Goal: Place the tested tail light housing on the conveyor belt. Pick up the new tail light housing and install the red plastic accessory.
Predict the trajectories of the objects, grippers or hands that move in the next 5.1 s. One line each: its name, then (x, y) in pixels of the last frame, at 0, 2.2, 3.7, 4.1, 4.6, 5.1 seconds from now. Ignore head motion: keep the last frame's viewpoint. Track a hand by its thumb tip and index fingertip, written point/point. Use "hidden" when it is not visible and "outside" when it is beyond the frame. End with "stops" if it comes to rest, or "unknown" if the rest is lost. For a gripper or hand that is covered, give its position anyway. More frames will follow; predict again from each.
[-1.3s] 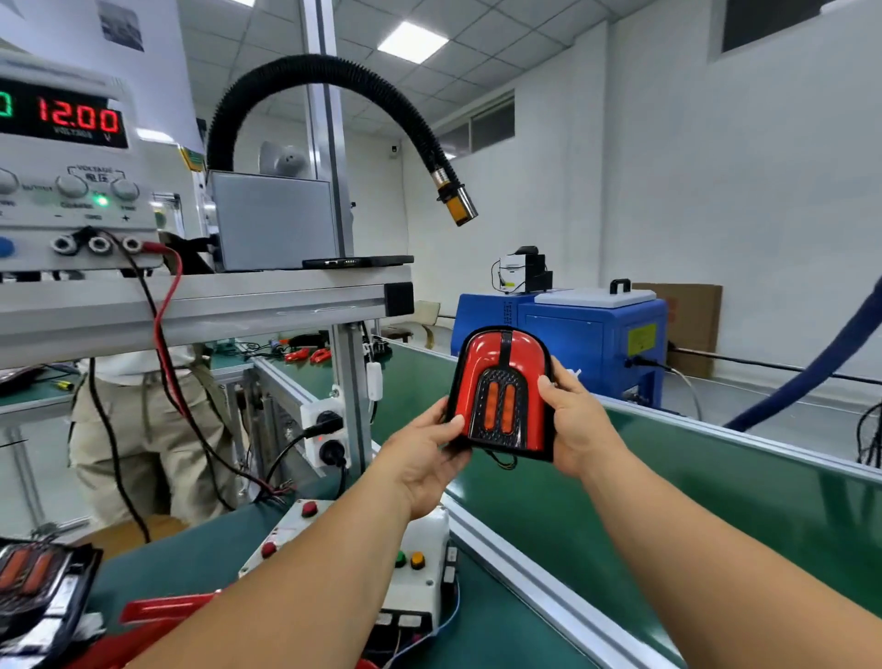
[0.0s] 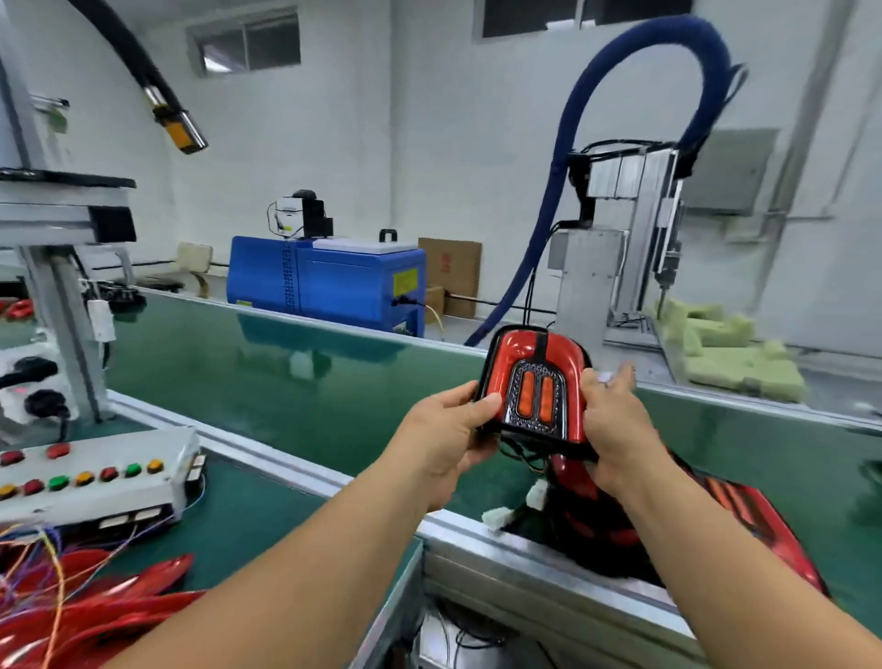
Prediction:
left hand: (500, 402)/(502, 389) (290, 447)/(290, 443) outside outside outside outside
right hand: (580, 366)/(624, 357) (350, 326)/(333, 365) outside outside outside outside

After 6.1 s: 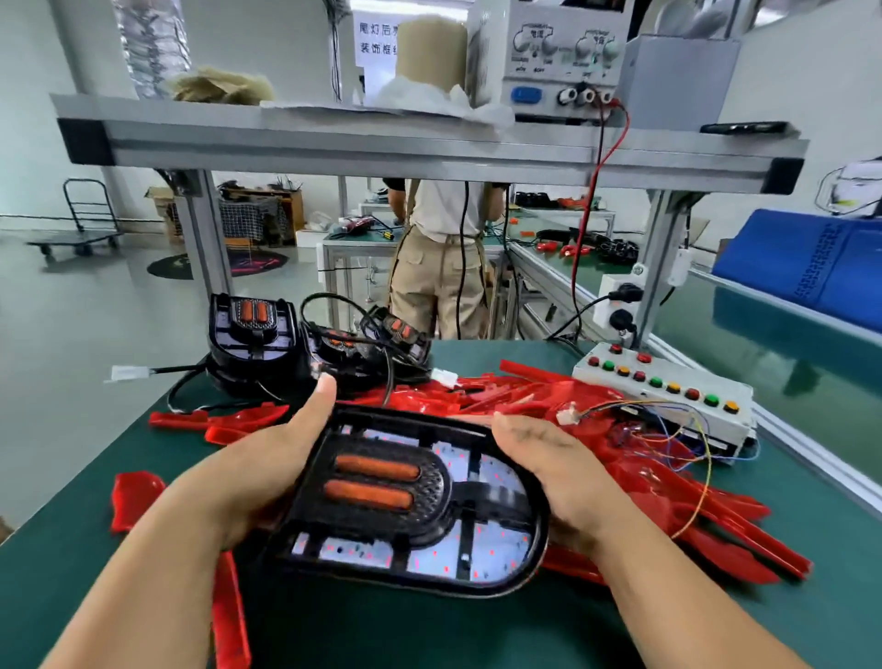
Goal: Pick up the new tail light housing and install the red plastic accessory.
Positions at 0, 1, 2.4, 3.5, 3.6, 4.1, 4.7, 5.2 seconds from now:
black tail light housing with cable: (411, 499) (425, 541) (400, 465) (395, 450) (397, 451) (431, 422) (456, 396) (462, 400)
curved red plastic trim piece: hidden (457, 430) (423, 505) (390, 466) (390, 466) (414, 442) (480, 423) (488, 429)
left hand: (338, 368)/(386, 444) (414, 443)/(399, 454) (364, 382)/(357, 399) (342, 375)/(342, 390) (348, 375)/(346, 389) (319, 327)/(348, 326) (454, 437)/(458, 399) (456, 448)/(467, 405)
right hand: (491, 423)/(456, 431) (511, 434)/(494, 418) (475, 454)/(493, 475) (440, 458)/(436, 397) (432, 460)/(433, 390) (475, 425)/(469, 389) (554, 384)/(489, 392) (560, 380)/(499, 386)

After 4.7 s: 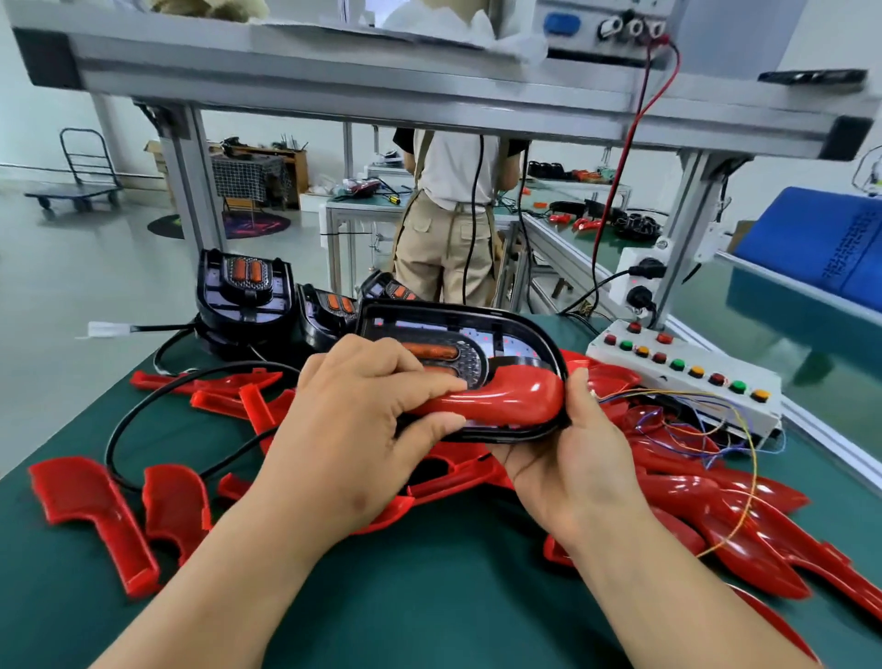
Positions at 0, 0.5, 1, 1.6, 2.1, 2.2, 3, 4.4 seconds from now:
black tail light housing with cable: (462, 370) (470, 375) (475, 370) (475, 372) (483, 350) (479, 348) (466, 344) (462, 348)
curved red plastic trim piece: (489, 401) (497, 408) (495, 412) (497, 411) (489, 397) (483, 398) (467, 398) (456, 391)
curved red plastic trim piece: (178, 510) (178, 510) (178, 510) (178, 510) (178, 510) (178, 510) (178, 510) (176, 570)
curved red plastic trim piece: (96, 515) (96, 515) (96, 515) (96, 515) (96, 515) (96, 515) (96, 515) (51, 513)
left hand: (461, 416)/(466, 374) (462, 428)/(476, 380) (472, 413)/(448, 325) (482, 444)/(481, 401) (425, 372)/(385, 336) (418, 373)/(425, 367) (387, 369)/(418, 357) (249, 494)/(192, 447)
right hand: (572, 362)/(499, 367) (579, 357)/(510, 361) (591, 353)/(530, 353) (587, 333)/(517, 347) (550, 355)/(524, 338) (545, 359)/(521, 339) (530, 384)/(523, 338) (537, 358)/(504, 335)

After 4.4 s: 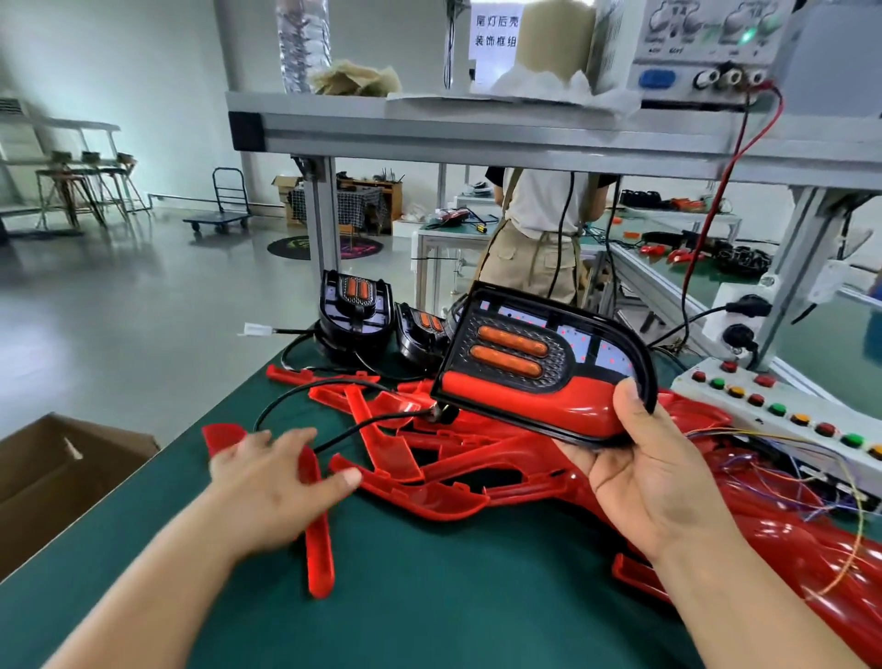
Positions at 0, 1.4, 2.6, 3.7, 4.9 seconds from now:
black tail light housing with cable: (543, 367) (551, 368) (527, 394) (533, 387) (533, 427)
curved red plastic trim piece: (535, 406) (542, 409) (527, 434) (532, 426) (543, 473)
curved red plastic trim piece: (311, 510) (461, 310) (601, 339) (615, 337) (567, 356)
curved red plastic trim piece: (232, 455) (421, 366) hidden hidden hidden
left hand: (353, 472)/(311, 428) (440, 322)/(462, 304) (550, 330)/(588, 305) (547, 338)/(575, 320) (500, 358)/(499, 345)
right hand: (614, 381)/(583, 359) (626, 384)/(588, 369) (599, 396)/(576, 373) (606, 391)/(582, 371) (617, 381)/(576, 372)

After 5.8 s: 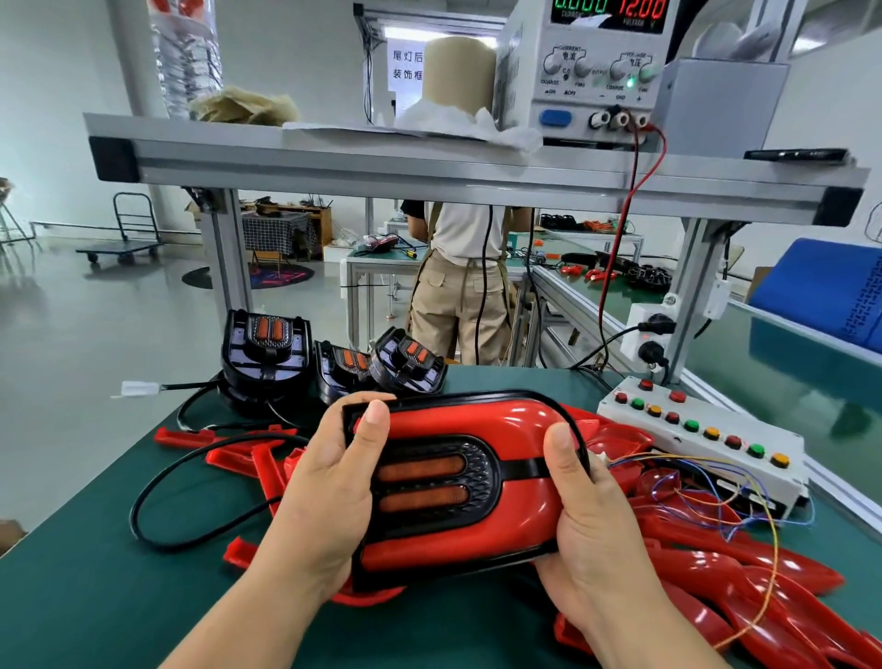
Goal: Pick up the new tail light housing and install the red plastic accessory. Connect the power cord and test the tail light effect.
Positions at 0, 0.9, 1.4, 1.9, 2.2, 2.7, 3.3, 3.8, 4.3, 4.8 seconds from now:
black tail light housing with cable: (459, 483) (450, 489) (462, 496) (457, 498) (482, 459) (476, 437) (470, 425) (455, 496) (437, 622) (418, 620)
curved red plastic trim piece: (471, 537) (464, 544) (476, 552) (471, 556) (489, 514) (478, 486) (472, 475) (466, 540) outside outside
curved red plastic trim piece: (469, 423) (467, 432) (473, 441) (470, 440) (494, 409) (486, 390) (486, 380) (456, 426) (450, 535) (440, 538)
left hand: (383, 403)/(404, 396) (418, 428)/(397, 407) (425, 437)/(404, 417) (418, 429)/(398, 413) (407, 428)/(391, 371) (446, 469)/(405, 374) (407, 451)/(390, 363) (241, 396)/(250, 386) (288, 411)/(307, 404) (349, 421)/(369, 419)
right hand: (544, 430)/(507, 422) (527, 442)/(507, 431) (524, 433)/(510, 426) (525, 435)/(506, 427) (568, 410)/(527, 418) (521, 464)/(516, 413) (526, 452)/(512, 410) (533, 456)/(506, 452) (505, 604)/(501, 570) (492, 610)/(532, 578)

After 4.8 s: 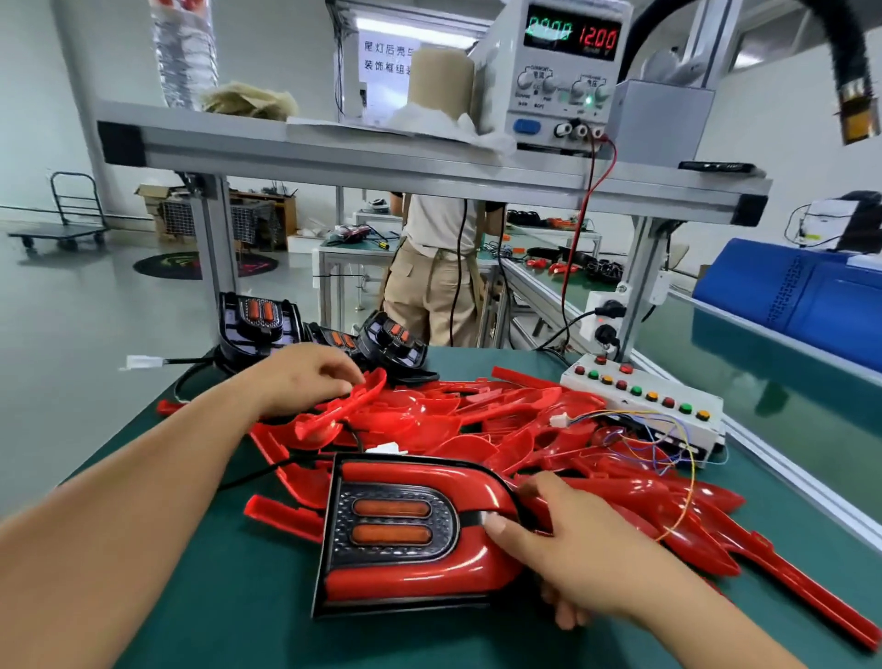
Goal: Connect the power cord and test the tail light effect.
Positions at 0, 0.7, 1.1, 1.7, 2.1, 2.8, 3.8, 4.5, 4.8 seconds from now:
white test connector with colored wires: (560, 419) (557, 420) (547, 355) (568, 368) (569, 384) (578, 386) (576, 399) (554, 408) (545, 429)
left hand: (347, 387)/(365, 385) (386, 401)/(393, 399) (440, 353)/(453, 344) (521, 380)/(539, 373) (526, 384)/(549, 369) (531, 400)/(537, 384) (532, 417)/(541, 391) (530, 423)/(543, 396) (460, 453)/(469, 363)
right hand: (480, 517)/(508, 501) (584, 416)/(576, 429) (557, 355)/(556, 368) (562, 370)/(569, 377) (560, 382)/(568, 390) (564, 383)/(574, 395) (565, 395)/(560, 402) (544, 401)/(542, 409) (552, 389)/(572, 399)

